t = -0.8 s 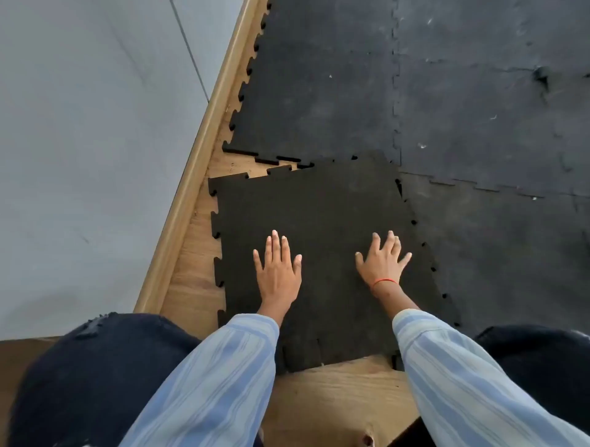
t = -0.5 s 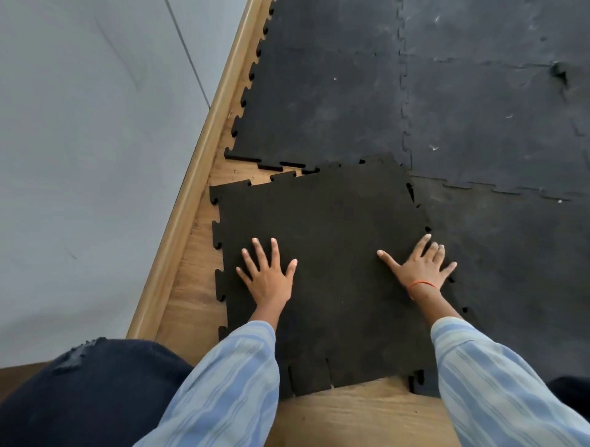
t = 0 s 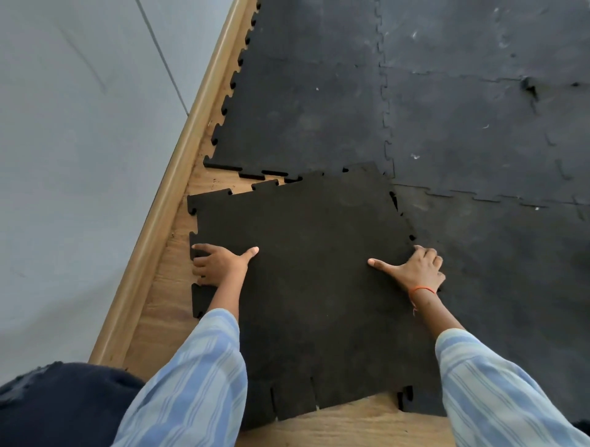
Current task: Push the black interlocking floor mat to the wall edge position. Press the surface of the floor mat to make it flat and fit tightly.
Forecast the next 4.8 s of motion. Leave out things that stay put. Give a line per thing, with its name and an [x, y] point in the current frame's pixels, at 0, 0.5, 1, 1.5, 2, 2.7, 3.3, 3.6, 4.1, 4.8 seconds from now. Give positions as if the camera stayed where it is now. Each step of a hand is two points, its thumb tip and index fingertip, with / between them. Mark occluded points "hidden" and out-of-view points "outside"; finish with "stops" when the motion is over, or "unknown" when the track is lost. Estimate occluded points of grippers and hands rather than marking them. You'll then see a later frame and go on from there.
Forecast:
black interlocking floor mat: [311, 283] [306, 284] [302, 265] [293, 278] [291, 276] [283, 275] [283, 273] [282, 271] stops
left hand: [255, 249]/[193, 248] [231, 229]/[185, 245] [225, 203]/[175, 209] [240, 226]/[186, 218] [236, 234]/[184, 223] [284, 254]/[249, 230] [308, 260]/[276, 234] stops
right hand: [369, 260]/[417, 251] [382, 251]/[414, 256] [384, 245]/[400, 257] [373, 259]/[394, 268] [373, 261]/[397, 273] [366, 283]/[402, 271] [378, 298]/[419, 296] [377, 293]/[421, 294] [368, 292]/[423, 290] [368, 309]/[412, 297]

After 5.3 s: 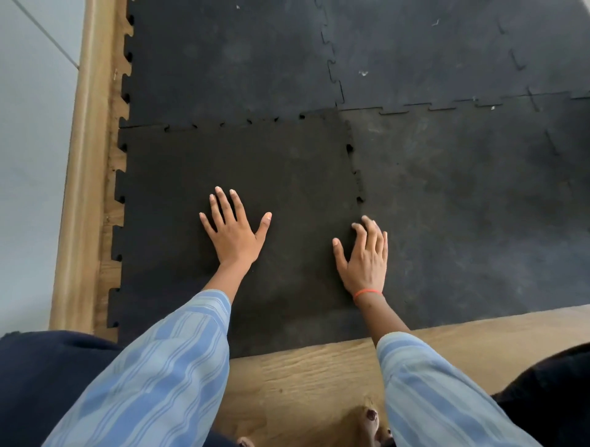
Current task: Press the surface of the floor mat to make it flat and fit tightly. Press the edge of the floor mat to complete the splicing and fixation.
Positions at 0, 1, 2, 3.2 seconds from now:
black interlocking floor mat: [239, 228] [245, 232] [257, 231] [259, 235]
left hand: [267, 215]/[229, 196] [267, 196]/[238, 173] [228, 163]/[200, 138] [193, 152]/[152, 127]
right hand: [338, 241]/[357, 228] [314, 163]/[338, 142] [252, 148]/[257, 124] [252, 150]/[271, 114]

